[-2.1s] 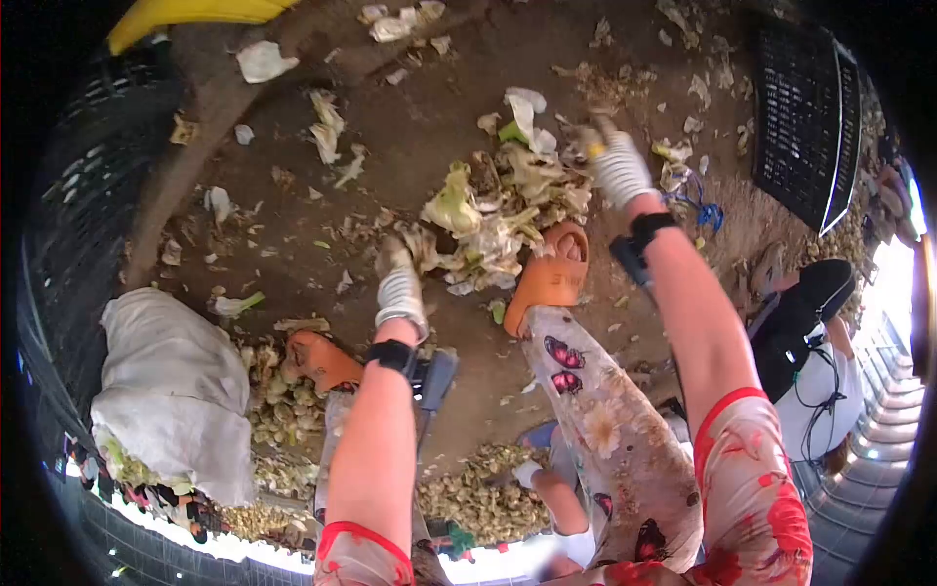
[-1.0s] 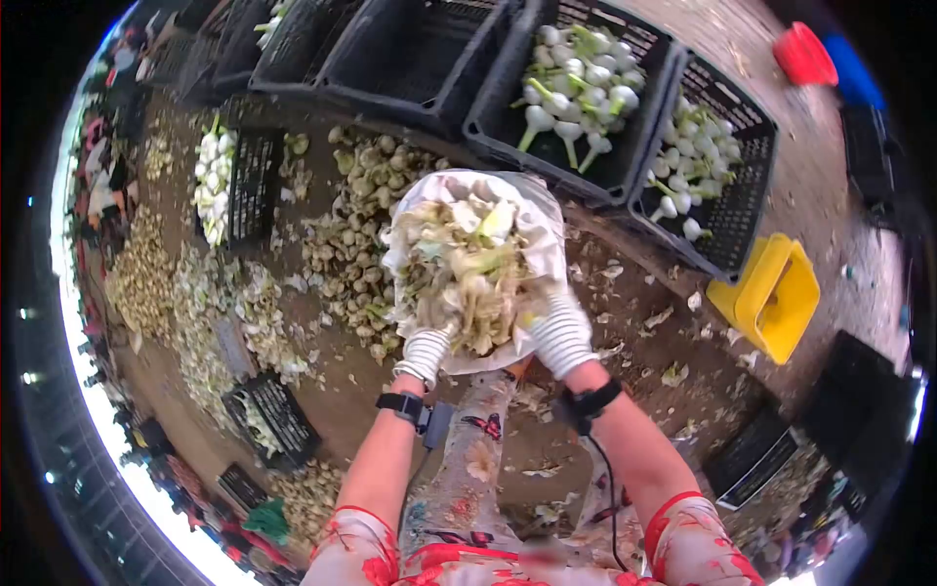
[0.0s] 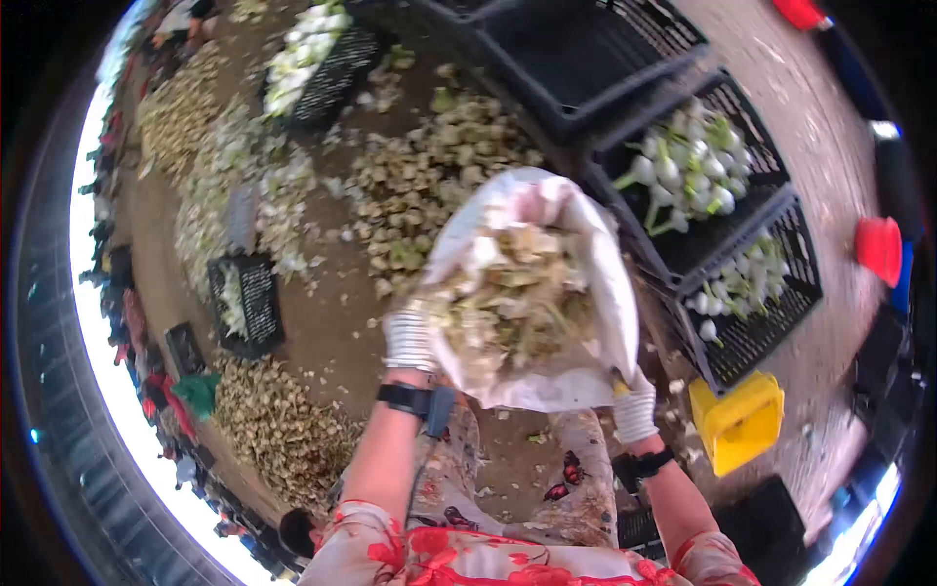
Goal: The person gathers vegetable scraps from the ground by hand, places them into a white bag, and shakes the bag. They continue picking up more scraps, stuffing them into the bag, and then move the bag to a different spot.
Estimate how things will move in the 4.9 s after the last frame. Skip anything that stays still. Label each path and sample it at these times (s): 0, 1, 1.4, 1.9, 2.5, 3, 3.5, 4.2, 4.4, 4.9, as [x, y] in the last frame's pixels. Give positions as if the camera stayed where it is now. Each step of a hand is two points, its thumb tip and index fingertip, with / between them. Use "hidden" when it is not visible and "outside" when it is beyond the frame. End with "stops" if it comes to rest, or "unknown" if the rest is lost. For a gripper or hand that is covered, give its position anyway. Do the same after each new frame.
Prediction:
white woven sack: [527, 290] [337, 427] [262, 431] [191, 374] [141, 212] [166, 121] [159, 89] [152, 146] [147, 163] [143, 212]
small yellow-handled knife: [619, 385] [239, 519] [172, 463] [102, 352] [62, 225] [99, 112] [100, 93] [94, 154] [87, 173] [83, 214]
left hand: [440, 290]/[440, 279] [221, 503]/[224, 495] [182, 509]/[187, 499] [112, 439]/[117, 426] [68, 307]/[69, 297] [83, 190]/[87, 185] [83, 169]/[88, 164] [91, 216]/[95, 213] [89, 231]/[93, 228] [82, 272]/[84, 269]
right hand: [614, 375]/[615, 363] [235, 510]/[232, 492] [171, 466]/[173, 451] [102, 359]/[106, 350] [65, 229]/[68, 220] [99, 118]/[103, 116] [101, 98]/[104, 96] [94, 158]/[97, 158] [88, 178]/[91, 177] [83, 219]/[86, 218]

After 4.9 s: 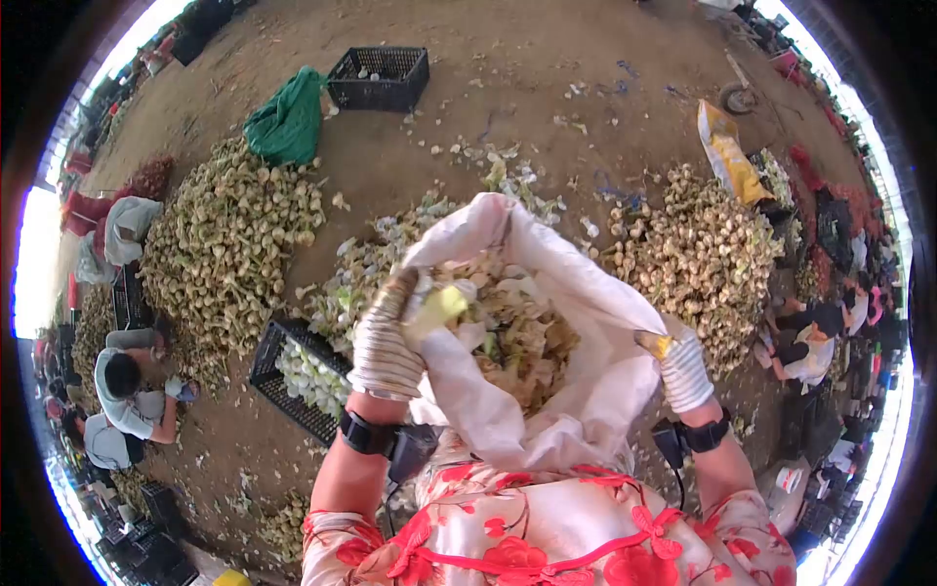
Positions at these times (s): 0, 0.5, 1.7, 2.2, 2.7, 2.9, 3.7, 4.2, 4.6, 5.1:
white woven sack: [520, 334] [439, 195] [491, 162] stops
large bunch of garlic peels: hidden hidden hidden [450, 324] [444, 327] [444, 335] [441, 383] [482, 400] [462, 394] [473, 398]
small yellow-handled knife: [656, 344] [583, 119] [569, 265] [488, 251] [489, 274] hidden hidden hidden hidden hidden
left hand: [410, 271]/[429, 265] [401, 86]/[407, 92] [464, 385]/[471, 398] [418, 374]/[423, 368] [426, 378]/[430, 374] [429, 367]/[433, 362] [417, 397]/[419, 395] [428, 408]/[421, 404] [426, 410]/[418, 408] [448, 422]/[444, 422]
right hand: [642, 335]/[638, 325] [570, 114]/[564, 110] [561, 261]/[563, 256] [484, 256]/[484, 258] [479, 292]/[477, 292] [463, 291]/[459, 292] [472, 390]/[470, 389] [566, 401]/[567, 402] [499, 385]/[494, 385] [512, 388]/[506, 395]

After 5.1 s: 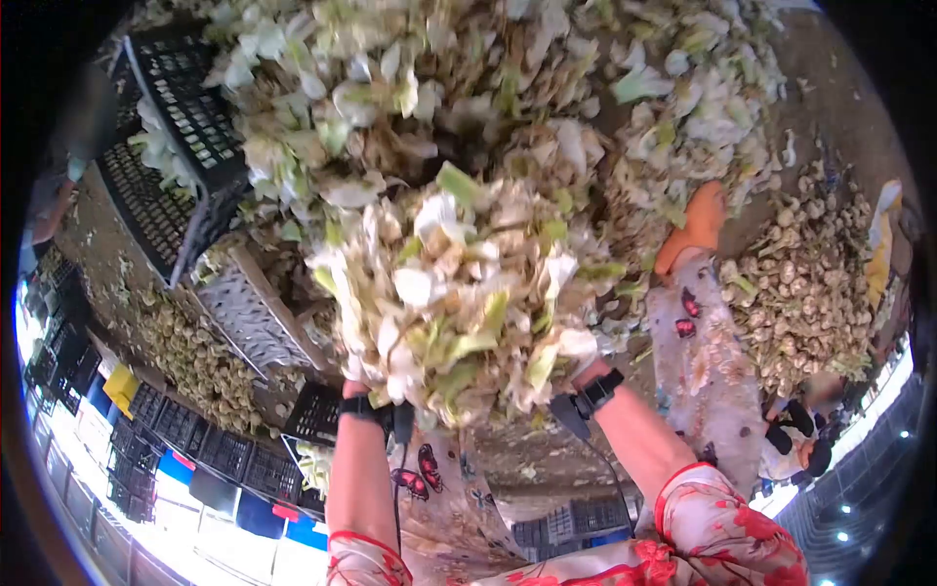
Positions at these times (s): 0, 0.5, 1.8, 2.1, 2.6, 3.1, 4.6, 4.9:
large bunch of garlic peels: [457, 300] [712, 317] hidden hidden hidden hidden hidden hidden
left hand: [377, 332]/[373, 316] [625, 512]/[562, 405] unknown
right hand: [551, 329]/[529, 336] [776, 348]/[745, 347] unknown

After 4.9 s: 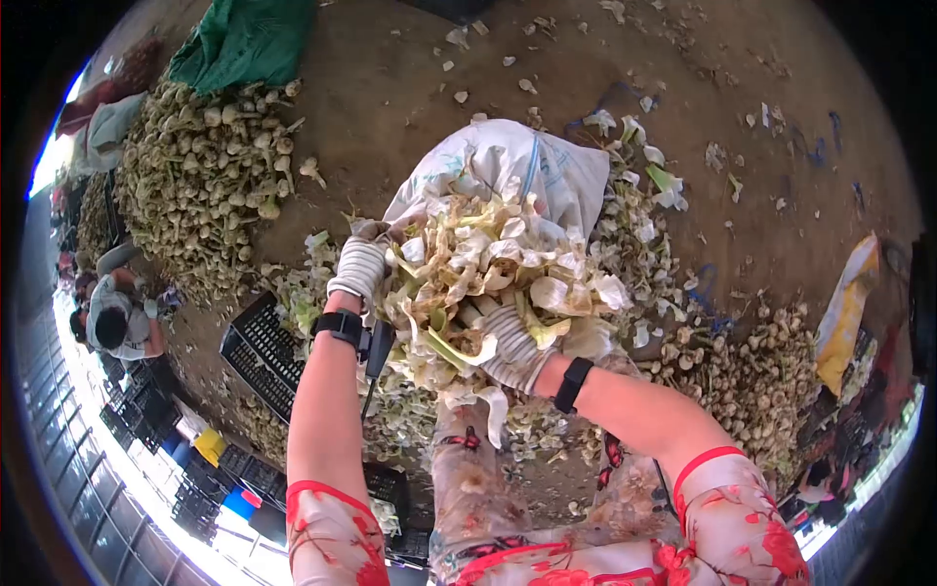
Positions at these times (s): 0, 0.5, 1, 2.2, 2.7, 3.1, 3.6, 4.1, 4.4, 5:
white woven sack: [498, 205] [495, 228] [501, 196] [474, 200] [465, 216] [501, 270] [495, 264] [399, 71] [441, 68] [443, 306]
large bunch of garlic peels: [490, 286] [573, 331] [539, 290] [482, 276] [451, 294] [481, 373] [492, 385] hidden hidden hidden
small yellow-handled knife: hidden hidden hidden hidden [566, 313] [755, 497] [798, 446] hidden [716, 274] [686, 377]
left hand: [391, 240]/[392, 231] [467, 363]/[477, 348] [398, 144]/[402, 149] [374, 176]/[374, 174] [329, 283]/[334, 272] [268, 386]/[286, 351] [237, 374]/[275, 330] [173, 199]/[178, 176] [242, 111]/[269, 118] [452, 427]/[457, 428]
right hand: [475, 316]/[455, 300] [461, 363]/[455, 323] [461, 329]/[456, 298] [560, 251]/[558, 230] [569, 299]/[556, 287] [759, 467]/[738, 424] [801, 417]/[762, 355] unknown

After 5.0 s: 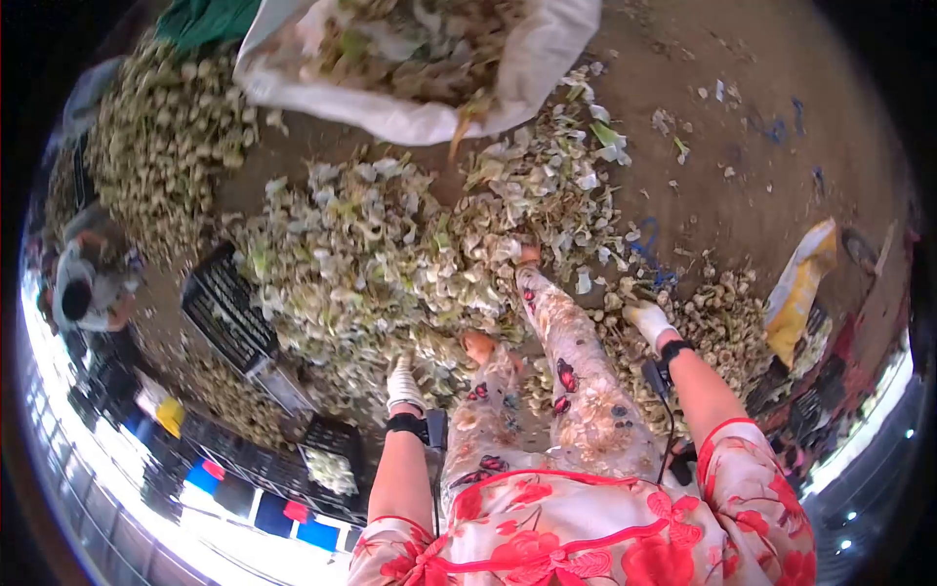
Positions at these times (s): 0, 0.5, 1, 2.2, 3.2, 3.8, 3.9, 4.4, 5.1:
bunch of garlic peels and stalks: hidden hidden hidden hidden [447, 336] [419, 368] [419, 365] [390, 381] [344, 318]
small yellow-handled knife: [631, 311] [615, 245] [601, 198] [550, 243] hidden hidden hidden hidden hidden
left hand: [407, 352]/[411, 354] [423, 403]/[426, 402] [424, 358]/[416, 365] [441, 356]/[442, 351] [446, 352]/[449, 347] [406, 419]/[411, 411] [400, 398]/[405, 393] [402, 398]/[407, 392] [355, 352]/[361, 344]
right hand: [626, 306]/[626, 307] [630, 306]/[633, 305] [596, 199]/[603, 196] [543, 242]/[554, 239] [462, 329]/[468, 323] [427, 330]/[422, 314] [430, 327]/[424, 310] [394, 366]/[396, 362] [322, 277]/[318, 268]

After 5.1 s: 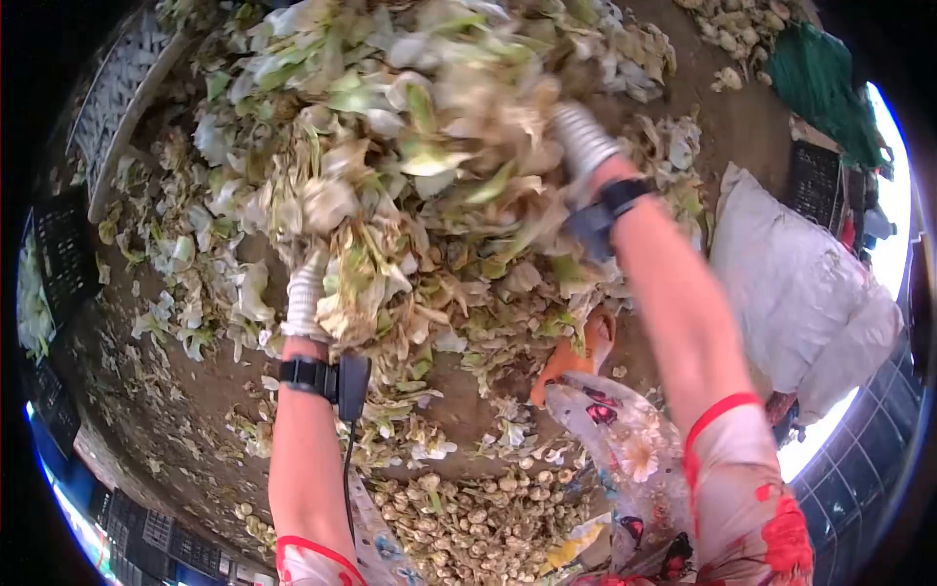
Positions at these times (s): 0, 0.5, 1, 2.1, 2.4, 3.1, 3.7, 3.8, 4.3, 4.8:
white woven sack: [794, 300] [794, 300] [794, 300] [794, 300] [794, 300] [821, 307] [851, 329] [847, 326] [798, 312] [872, 345]
bunch of garlic peels and stalks: [417, 198] [461, 249] [388, 324] [874, 393] [864, 360] [879, 362] [834, 350] [855, 352] [842, 355] [908, 391]
small yellow-handled knife: hidden [704, 203] [455, 371] hidden hidden hidden hidden hidden hidden [884, 430]
left hand: [312, 257]/[333, 256] [295, 308]/[312, 304] [329, 397]/[335, 381] [851, 417]/[851, 401] [838, 377]/[835, 353] [888, 317]/[882, 304] [909, 349]/[906, 338] [913, 328]/[908, 316] [896, 332]/[893, 299] unknown
right hand: [548, 128]/[552, 110] [695, 186]/[675, 188] [438, 370]/[456, 317] [870, 443]/[871, 427] [880, 409]/[872, 387] [868, 411]/[875, 386] [854, 327]/[848, 316] [870, 343]/[866, 333] [794, 395]/[790, 386] [890, 421]/[887, 415]

